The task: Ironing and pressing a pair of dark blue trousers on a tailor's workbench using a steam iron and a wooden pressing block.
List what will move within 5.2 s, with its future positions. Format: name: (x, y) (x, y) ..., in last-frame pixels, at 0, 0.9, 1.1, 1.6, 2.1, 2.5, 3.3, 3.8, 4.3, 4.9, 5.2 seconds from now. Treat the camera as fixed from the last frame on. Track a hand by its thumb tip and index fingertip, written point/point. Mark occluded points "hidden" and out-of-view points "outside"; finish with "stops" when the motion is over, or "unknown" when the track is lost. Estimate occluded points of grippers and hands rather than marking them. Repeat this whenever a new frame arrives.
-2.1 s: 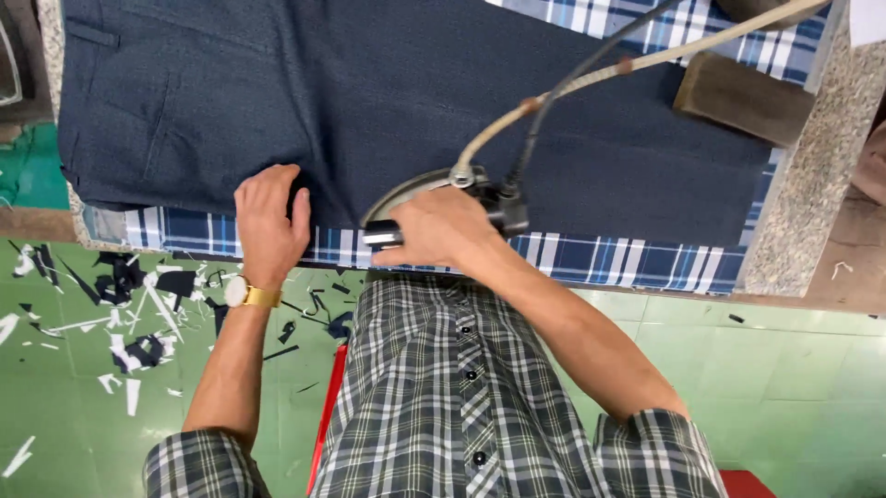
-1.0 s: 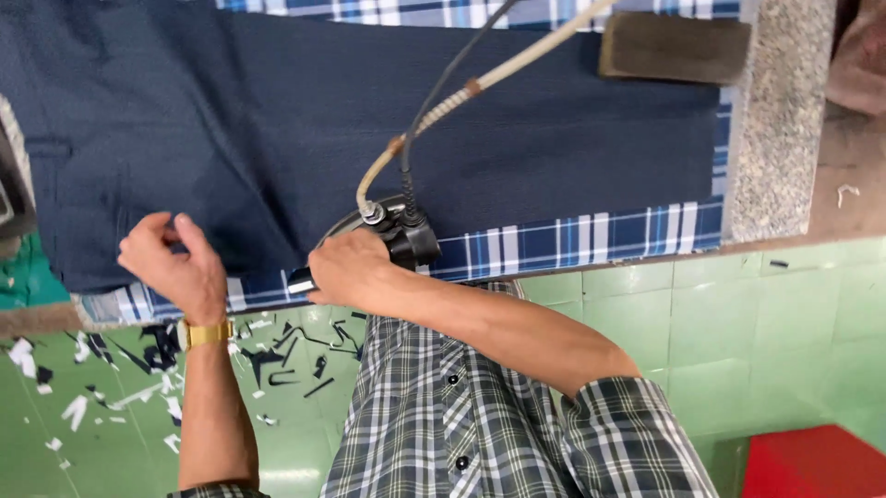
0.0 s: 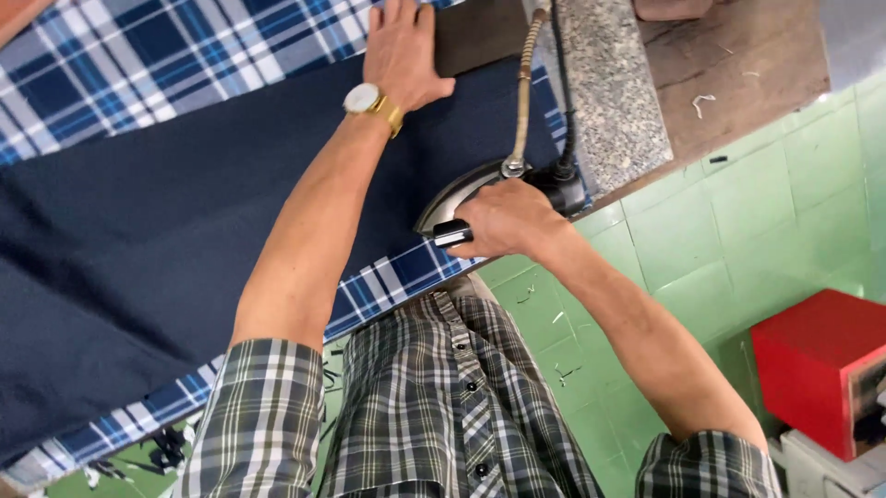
steam iron: (501, 198) (437, 195) (433, 191) (497, 187) (564, 159) (518, 173) (599, 172) (638, 158) (579, 167) (539, 179) (606, 188)
wooden pressing block: (464, 35) (70, 134) (112, 150) (345, 190) (405, 192) (369, 190) (421, 175) (470, 183) (384, 212) (356, 206) (376, 191)
left hand: (455, 82)/(426, 10) (131, 241)/(155, 162) (163, 240)/(158, 168) (342, 232)/(324, 164) (392, 229)/(388, 166) (347, 234)/(342, 168) (396, 214)/(401, 150) (450, 213)/(458, 158) (368, 252)/(352, 194) (336, 252)/(323, 185) (356, 234)/(354, 168)
right hand: (451, 250)/(480, 230) (374, 245)/(401, 216) (368, 238)/(394, 209) (442, 234)/(465, 220) (513, 198)/(530, 187) (461, 211)/(485, 200) (542, 199)/(561, 196) (587, 188)/(601, 184) (521, 208)/(538, 192) (490, 217)/(506, 205) (553, 211)/(568, 211)

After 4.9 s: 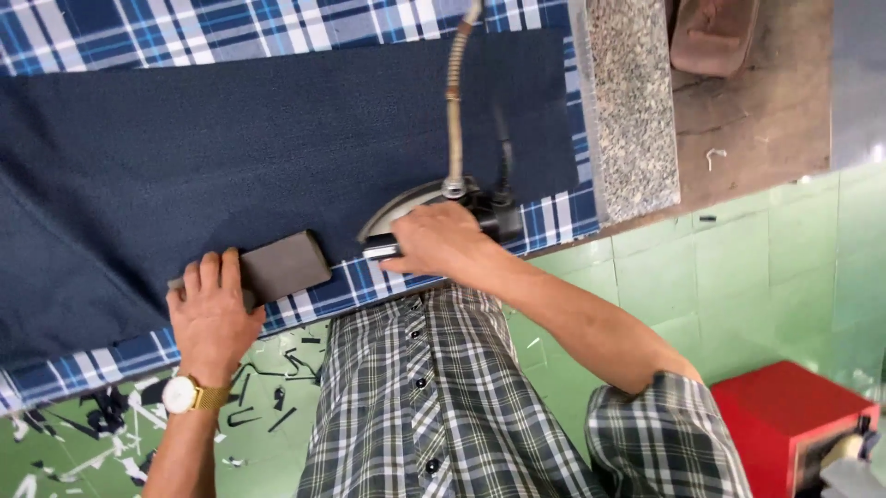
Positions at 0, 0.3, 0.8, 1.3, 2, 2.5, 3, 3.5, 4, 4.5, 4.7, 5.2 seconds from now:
steam iron: (440, 221) (514, 221) (509, 229) (485, 232) (519, 229) (560, 251) (619, 267) (603, 244) (588, 228) (394, 193) (263, 172) (259, 158)
wooden pressing block: (259, 274) (272, 260) (345, 237) (328, 247) (315, 252) (424, 239) (431, 239) (433, 238) (435, 237) (192, 260) (157, 264) (150, 267)
left hand: (260, 314)/(230, 253) (272, 297)/(255, 234) (329, 265)/(328, 207) (319, 278)/(316, 218) (308, 284)/(302, 225) (404, 274)/(406, 218) (416, 270)/(419, 215) (416, 270)/(419, 214) (422, 269)/(420, 210) (196, 291)/(148, 265) (162, 289)/(102, 275) (165, 286)/(112, 256)
right hand: (387, 273)/(413, 251) (455, 256)/(480, 248) (442, 259)/(477, 254) (418, 275)/(451, 256) (455, 266)/(486, 260) (502, 273)/(543, 278) (581, 262)/(616, 276) (559, 249)/(591, 252) (537, 223)/(565, 220) (298, 199)/(343, 167) (120, 194)/(174, 160) (117, 159)/(178, 160)

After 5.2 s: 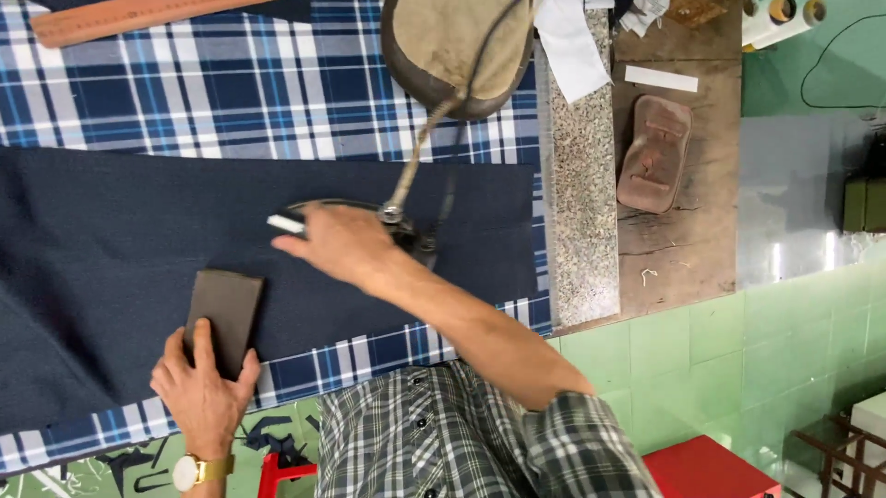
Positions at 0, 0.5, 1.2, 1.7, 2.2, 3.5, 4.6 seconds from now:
steam iron: (357, 232) (572, 206) (688, 164) stops
oval tailor's pressing ham: (455, 48) (455, 48) (455, 48) (455, 48) (486, 77) (577, 241) (577, 241)
white press cloth strip: (569, 47) (569, 47) (569, 47) (569, 47) (569, 47) (569, 47) (547, 191)
left hand: (252, 352)/(203, 324) (274, 355)/(221, 325) (283, 341)/(227, 319) (289, 332)/(241, 327) (534, 317)/(516, 303) (546, 337)/(540, 315) (528, 283)/(515, 278)
right hand: (276, 242)/(312, 240) (560, 177)/(578, 193) (709, 112)/(725, 123) (547, 85)/(522, 81) (541, 69)/(539, 74) (614, 170)/(611, 163) (574, 335)/(562, 335)

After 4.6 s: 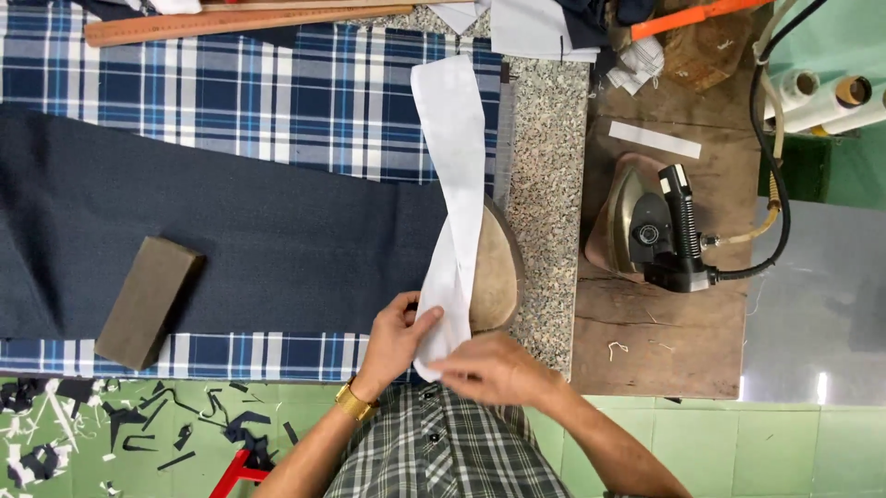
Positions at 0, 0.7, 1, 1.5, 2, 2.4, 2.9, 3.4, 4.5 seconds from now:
steam iron: (660, 231) (660, 231) (660, 231) (660, 231) (660, 231) (656, 229) (593, 304) (471, 233) (469, 263)
wooden pressing block: (150, 302) (150, 302) (150, 302) (150, 302) (150, 302) (150, 302) (150, 302) (147, 302) (225, 368)
white press cloth strip: (454, 214) (455, 236) (427, 204) (445, 236) (458, 249) (456, 258) (465, 260) stops
left hand: (431, 308)/(428, 303) (430, 336)/(429, 334) (357, 327)/(356, 323) (426, 369)/(426, 351) (442, 384)/(425, 387) (454, 376)/(452, 353) (436, 374)/(431, 343) (203, 301)/(163, 281) (202, 383)/(218, 347)
right hand: (447, 368)/(431, 363) (450, 147)/(454, 154) (520, 81)/(522, 76) (481, 106)/(474, 100) (580, 159)/(602, 134) (646, 210)/(676, 185) (570, 270)/(600, 223) (447, 183)/(472, 166) (437, 210)/(453, 220)

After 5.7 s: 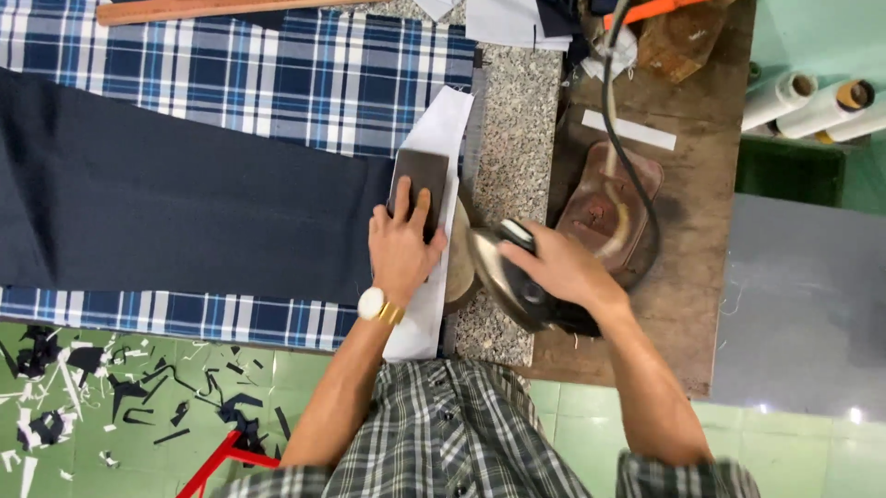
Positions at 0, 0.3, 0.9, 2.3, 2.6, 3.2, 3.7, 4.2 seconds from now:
steam iron: (533, 284) (609, 246) (611, 226) (389, 325) (406, 288) (408, 277) (447, 321) (579, 309)
wooden pressing block: (417, 205) (418, 206) (418, 205) (248, 361) (250, 365) (262, 307) (347, 256) (420, 254)
left hand: (443, 229)/(427, 197) (443, 230)/(426, 197) (442, 230)/(426, 197) (249, 381)/(229, 346) (249, 378)/(232, 343) (258, 319)/(234, 290) (368, 289)/(337, 250) (437, 282)/(423, 253)
right hand: (497, 253)/(512, 244) (599, 200)/(609, 211) (608, 180)/(619, 205) (382, 288)/(413, 258) (397, 242)/(428, 223) (389, 235)/(416, 214) (398, 340)/(409, 309) (550, 278)/(567, 261)

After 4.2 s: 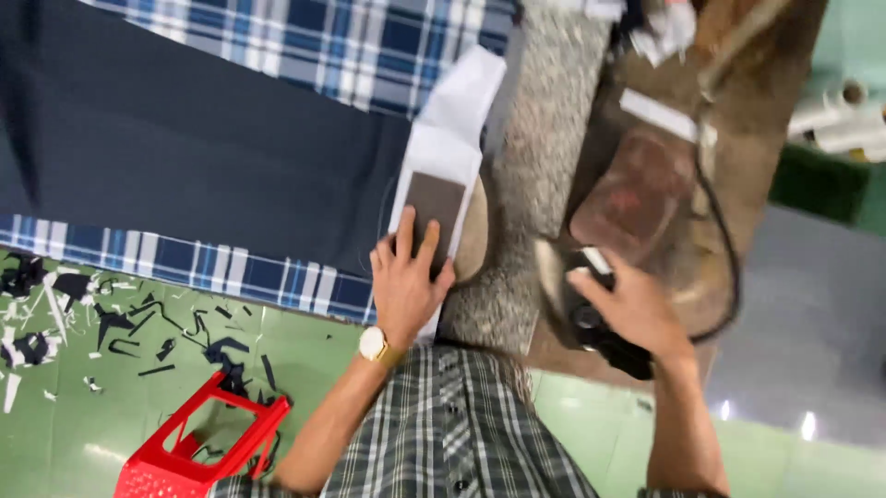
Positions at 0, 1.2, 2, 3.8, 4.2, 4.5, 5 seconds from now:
steam iron: (592, 307) (620, 206) stops
wooden pressing block: (429, 228) (382, 193) outside outside outside outside hidden
dark blue trousers: (187, 152) (187, 152) (187, 152) (206, 148) (180, 140) (128, 131) outside
white press cloth strip: (446, 159) (447, 212) outside outside stops
left hand: (446, 262)/(434, 230) (369, 231)/(370, 189) (277, 136)/(281, 117) outside outside outside outside
right hand: (569, 273)/(587, 255) (456, 201)/(475, 195) outside unknown

